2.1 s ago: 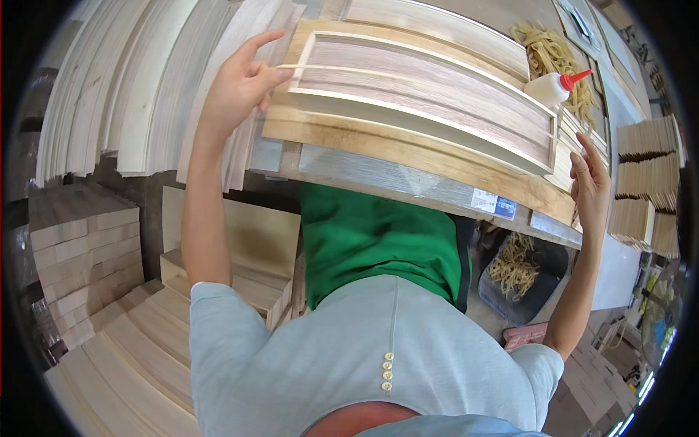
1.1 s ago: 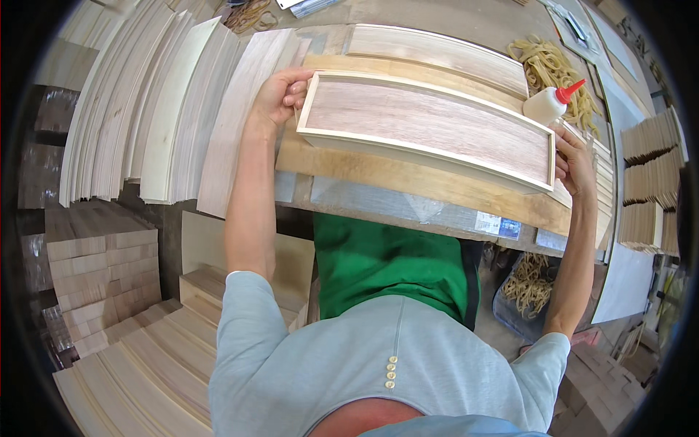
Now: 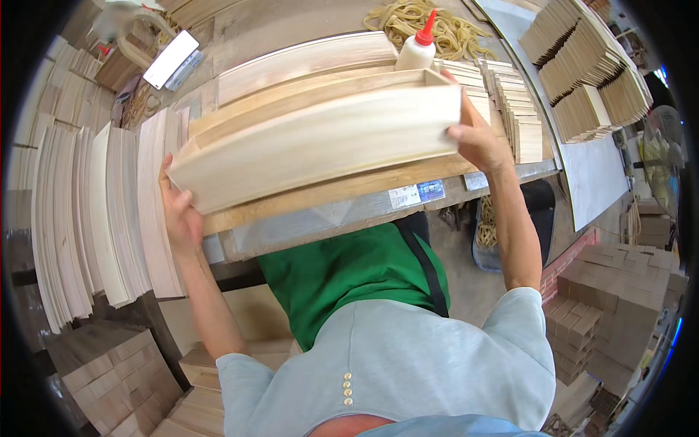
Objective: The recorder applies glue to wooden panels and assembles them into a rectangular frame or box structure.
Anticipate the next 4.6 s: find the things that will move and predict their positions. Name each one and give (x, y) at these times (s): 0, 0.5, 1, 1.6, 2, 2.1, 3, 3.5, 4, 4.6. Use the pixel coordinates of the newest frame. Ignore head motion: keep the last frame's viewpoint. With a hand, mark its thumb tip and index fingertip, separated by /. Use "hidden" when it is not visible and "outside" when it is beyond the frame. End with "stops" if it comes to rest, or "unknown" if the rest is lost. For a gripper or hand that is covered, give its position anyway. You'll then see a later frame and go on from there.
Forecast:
long open wooden box: (317, 137) (336, 145) (328, 142) (328, 142) (328, 142) (328, 142) (312, 148) (321, 148) (324, 146) (311, 146)
tan rubber band: hidden hidden (458, 42) (493, 3) (378, 137) (353, 159) (302, 108) (311, 109) hidden hidden
left hand: (178, 189)/(176, 156) (202, 188)/(194, 159) (155, 238)/(156, 211) (202, 244)/(187, 215) (307, 166)/(306, 118) (236, 194)/(236, 161) (197, 155)/(206, 151) (194, 148)/(193, 153) (457, 146)/(439, 133) (397, 157)/(383, 113)
right hand: (458, 125)/(443, 78) (455, 143)/(444, 83) (461, 39)/(458, 37) outside (444, 129)/(429, 117) (461, 131)/(452, 117) (449, 75)/(438, 78) (440, 79)/(429, 80) (426, 79)/(421, 83) (426, 81)/(419, 82)

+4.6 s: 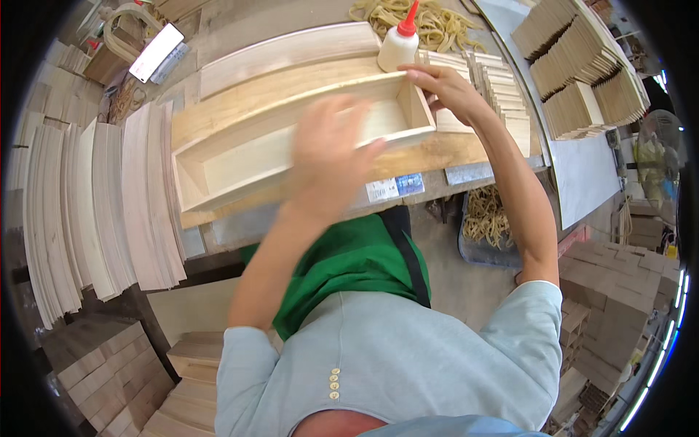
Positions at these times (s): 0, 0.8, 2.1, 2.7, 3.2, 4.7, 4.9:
long open wooden box: (293, 137) (297, 138) (328, 141) (321, 134) (307, 142) (330, 107) (234, 122)
left hand: (375, 149)/(361, 105) (227, 200)/(215, 122) (324, 111)/(324, 76) (378, 103)/(367, 102) (442, 155)/(426, 150) (214, 231)/(186, 221) (250, 266)/(242, 259)
right hand: (411, 73)/(405, 73) (418, 148)/(386, 76) (429, 91)/(426, 88) (424, 98)/(426, 101) (429, 91)/(425, 86) (393, 72)/(387, 70) (325, 114)/(320, 115)

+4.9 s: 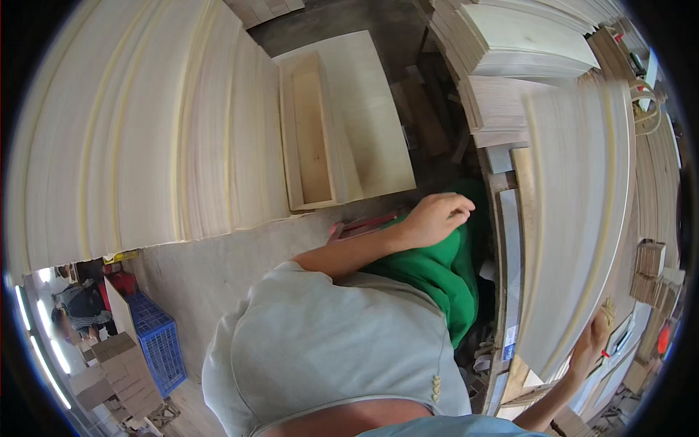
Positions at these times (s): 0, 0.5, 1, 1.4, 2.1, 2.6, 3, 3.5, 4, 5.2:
long open wooden box: (577, 224) (288, 129) (382, 102) stops
pinkish wooden panel: (593, 247) (593, 247) (593, 247) (593, 247) (587, 233) (592, 234) (587, 232) (535, 267) (535, 267) (537, 260)
left hand: (465, 216)/(470, 206) (455, 254)/(463, 244) (455, 259)/(466, 250) (556, 216)/(562, 205) (582, 183)/(578, 159) (594, 170)/(583, 164) (582, 148)/(573, 143) (531, 186)/(527, 166) (511, 197)/(542, 179) (518, 201)/(551, 167)
right hand: (581, 313)/(578, 306) (330, 165)/(334, 152) (314, 170)/(326, 149) (586, 284)/(591, 284) (588, 290)/(592, 301) (593, 290)/(590, 300) (586, 294)/(584, 304) (523, 332)/(538, 340) (517, 328)/(541, 332) (545, 323)/(555, 333)

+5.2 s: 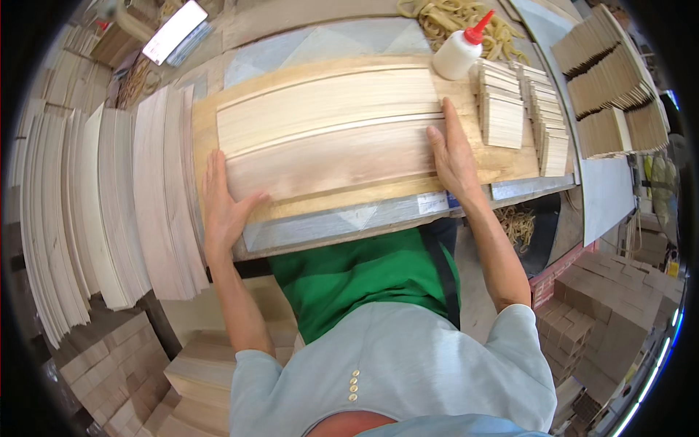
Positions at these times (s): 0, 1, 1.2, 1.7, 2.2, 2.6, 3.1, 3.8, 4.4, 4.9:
white glue bottle with red nozzle: (459, 54) (364, 110) (327, 138) (378, 75) (255, 47) (245, 55) (243, 56) (365, 32) (474, 43) (453, 55)
left hand: (262, 197)/(217, 154) (364, 164)/(331, 102) (342, 145)/(325, 108) (363, 146)/(329, 98) (300, 203)/(271, 138) (300, 205)/(269, 139) unknown
right hand: (430, 126)/(449, 100) (376, 122)/(382, 58) (349, 163)/(349, 87) (399, 89)/(384, 62) (251, 53)/(259, 29) (238, 60)/(249, 35) (236, 60)/(245, 36) (358, 38)/(370, 13) (472, 46)/(482, 27) (459, 53)/(451, 37)

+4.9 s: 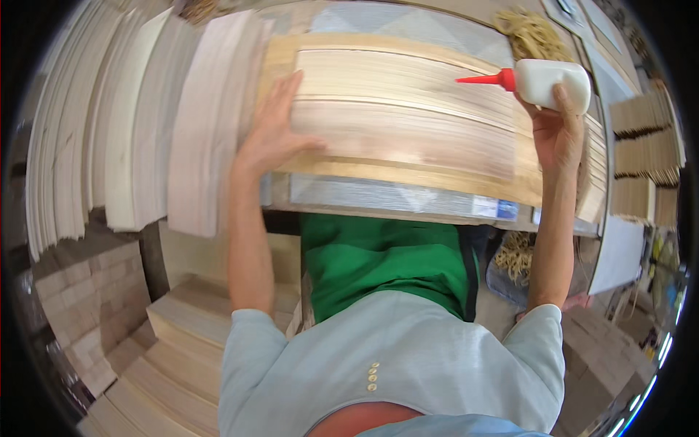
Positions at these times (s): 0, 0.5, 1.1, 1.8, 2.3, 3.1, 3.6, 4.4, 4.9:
white glue bottle with red nozzle: (546, 84) (357, 53) (410, 61) (566, 129) (587, 135) (566, 110) (570, 135) (569, 187) (573, 193)
left hand: (323, 146)/(299, 74) (323, 144)/(292, 76) (319, 142)/(292, 77) (309, 144)/(294, 76) (358, 156)/(370, 80) unknown
right hand: (556, 85)/(549, 68) (350, 56)/(366, 34) (405, 66)/(419, 43) (569, 133)/(576, 116) (593, 139)/(591, 127) (569, 106)/(571, 104) (573, 133)/(575, 129) (575, 188)/(577, 177) (582, 201)/(580, 187)

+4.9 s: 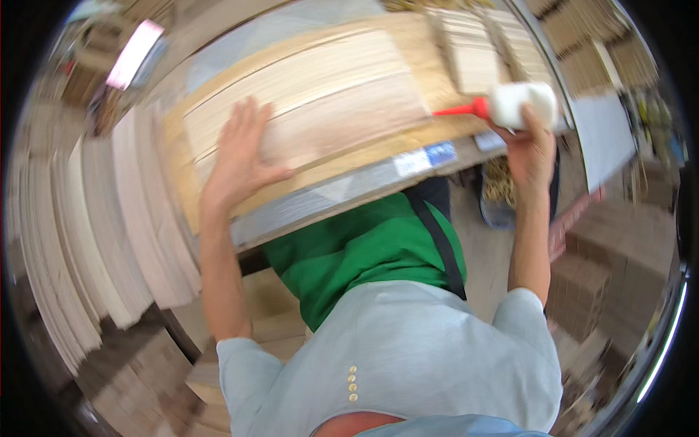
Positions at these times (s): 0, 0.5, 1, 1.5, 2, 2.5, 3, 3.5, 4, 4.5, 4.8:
white glue bottle with red nozzle: (518, 106) (190, 100) (164, 162) (163, 117) (170, 94) (165, 70) outside (447, 18) (427, 10) stops
thin pink plywood sheet: (140, 208) (140, 208) (140, 208) (140, 208) (140, 208) (140, 208) (140, 208) (144, 201) (139, 195) (302, 121) (304, 102)
left hand: (291, 171)/(274, 102) (318, 160)/(289, 98) (322, 157)/(291, 94) (321, 157)/(294, 97) unknown
right hand: (531, 109)/(524, 95) (195, 95)/(194, 71) (171, 165)/(163, 139) (169, 114)/(162, 99) (177, 90)/(172, 76) (170, 70)/(167, 45) outside (447, 17)/(436, 8) (373, 42)/(357, 14) (423, 73)/(417, 62) (426, 64)/(421, 54)

